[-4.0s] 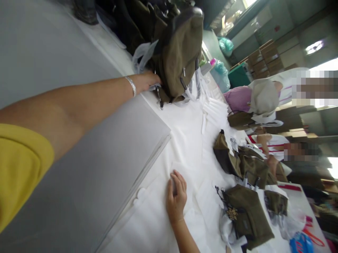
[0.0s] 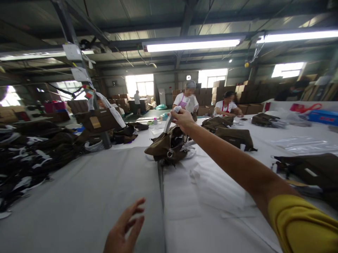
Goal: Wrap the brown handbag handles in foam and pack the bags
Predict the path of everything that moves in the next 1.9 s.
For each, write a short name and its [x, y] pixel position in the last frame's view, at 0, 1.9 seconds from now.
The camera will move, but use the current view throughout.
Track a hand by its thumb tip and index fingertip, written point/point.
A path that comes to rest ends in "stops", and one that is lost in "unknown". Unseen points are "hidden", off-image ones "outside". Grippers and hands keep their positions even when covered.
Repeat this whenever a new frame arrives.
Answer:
brown handbag with white-wrapped handles: [167, 145] outside
right hand: [169, 112]/[172, 112] outside/[220, 251]

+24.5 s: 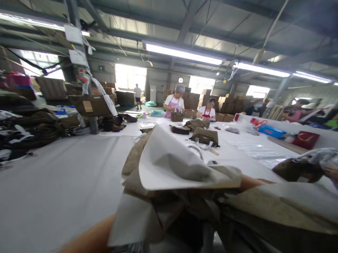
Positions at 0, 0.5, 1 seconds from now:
sheet of grey stuffing paper: hidden [185, 192] [180, 183]

